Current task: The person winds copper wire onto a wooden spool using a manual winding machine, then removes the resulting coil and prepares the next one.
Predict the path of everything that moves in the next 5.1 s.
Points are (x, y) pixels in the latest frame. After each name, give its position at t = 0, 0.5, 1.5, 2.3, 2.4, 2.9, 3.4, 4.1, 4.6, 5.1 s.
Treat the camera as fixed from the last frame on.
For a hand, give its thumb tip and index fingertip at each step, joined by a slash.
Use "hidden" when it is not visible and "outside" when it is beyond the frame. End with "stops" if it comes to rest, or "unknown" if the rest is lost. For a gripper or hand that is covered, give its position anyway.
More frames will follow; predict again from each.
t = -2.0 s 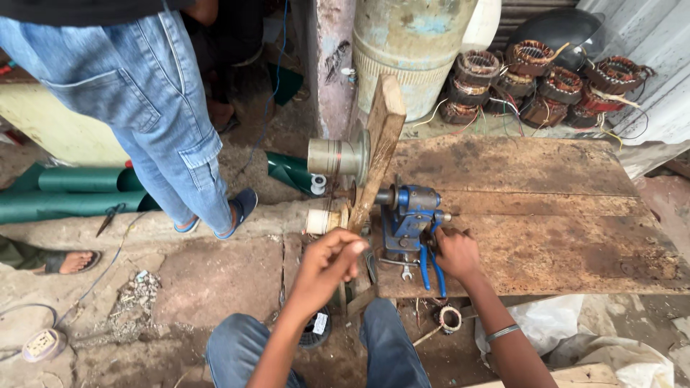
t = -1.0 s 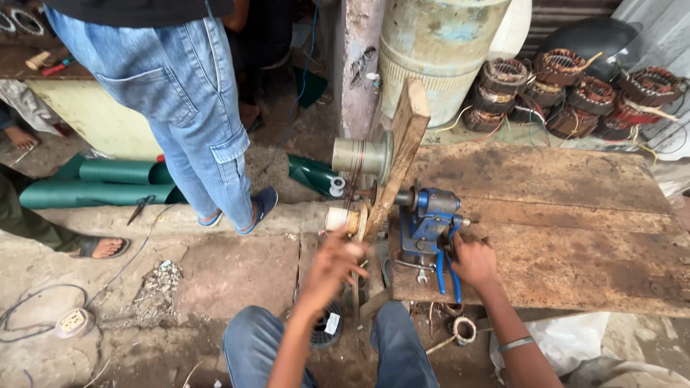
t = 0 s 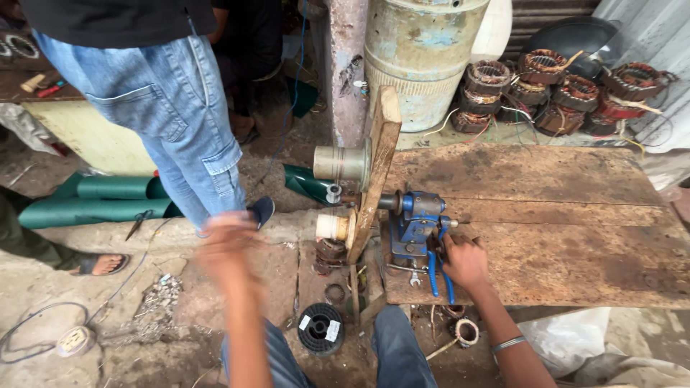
wooden winding arm with two spools: (372, 194) (372, 194) (372, 194) (372, 194) (372, 194) (372, 194) (372, 194) (372, 194) (365, 222) (357, 194)
blue crank with black handle: (442, 239) (441, 236) (444, 242) (444, 238) (445, 241) (444, 238) (443, 238) (445, 240) (445, 243) (452, 253)
copper wire coil: (336, 178) (338, 185) (341, 192) (342, 187) (342, 189) (341, 186) (338, 189) (343, 192) stops
left hand: (230, 225)/(241, 220) (374, 255)/(372, 241) (346, 219)/(332, 215) (344, 235)/(336, 219) (360, 229)/(360, 219) (167, 246)/(172, 245) (346, 231)/(358, 229) (342, 231)/(349, 235) (330, 318)/(334, 337) (332, 323)/(334, 345)
right hand: (449, 260)/(445, 239) (448, 258)/(446, 235) (452, 262)/(448, 244) (452, 260)/(448, 237) (452, 258)/(447, 239) (451, 259)/(448, 239) (449, 256)/(447, 239) (454, 261)/(449, 242) (451, 267)/(448, 250) (464, 280)/(463, 268)

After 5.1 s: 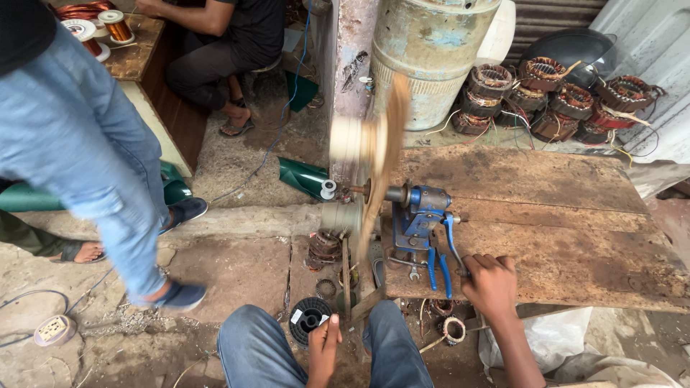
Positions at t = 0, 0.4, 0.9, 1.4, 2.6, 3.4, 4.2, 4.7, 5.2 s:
wooden winding arm with two spools: (379, 185) (370, 198) (374, 191) (371, 196) (382, 215) (373, 210) (381, 211) (384, 190) (375, 203)
blue crank with black handle: (457, 252) (470, 245) (476, 211) (464, 179) (441, 237) (472, 246) (465, 183) (451, 202) (445, 244)
blue-handled pliers: (438, 269) (438, 269) (438, 269) (438, 269) (438, 269) (438, 269) (438, 269) (438, 269) (449, 304)
copper wire coil: (350, 183) (343, 196) (349, 193) (344, 202) (350, 207) (348, 199) (349, 205) (353, 196) (349, 199)
right hand: (468, 279)/(468, 266) (486, 250)/(478, 234) (496, 194)/(487, 185) (446, 180)/(477, 146) (429, 256)/(449, 242) (487, 234)/(483, 228) (473, 167)/(470, 162) (449, 198)/(447, 188) (439, 257)/(451, 246)

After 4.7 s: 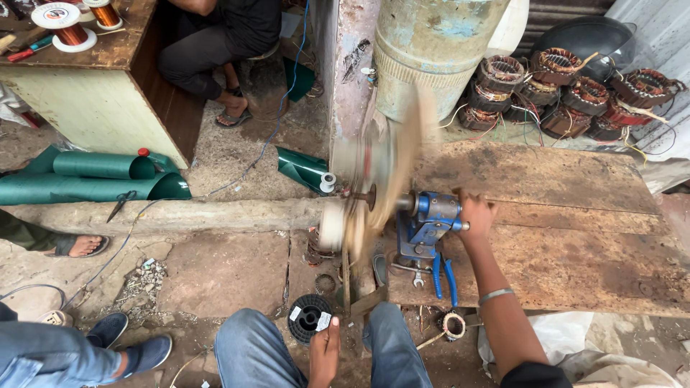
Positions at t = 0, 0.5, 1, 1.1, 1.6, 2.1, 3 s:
wooden winding arm with two spools: (390, 189) (381, 205) (377, 201) (376, 206) (377, 199) stops
blue crank with black handle: (460, 203) (454, 248) (459, 264) (459, 264) (462, 273) (462, 273) (471, 261)
blue-handled pliers: (443, 277) (456, 311) (454, 314) (454, 314) (456, 307) (425, 272) (430, 264)
copper wire coil: (357, 194) (353, 197) (347, 192) (346, 193) (344, 192) (343, 183) (349, 188)
left hand: (334, 321)/(335, 350) (335, 323)/(332, 350) (332, 325)/(328, 348) (332, 325)/(329, 350) (336, 328)/(336, 351) (347, 336)/(344, 349) (336, 328)/(344, 342)
right hand: (459, 198)/(456, 187) (447, 262)/(460, 251) (454, 267)/(468, 259) (457, 278)/(469, 259) (450, 318)/(470, 300) (416, 287)/(435, 257) (463, 257)/(467, 234)

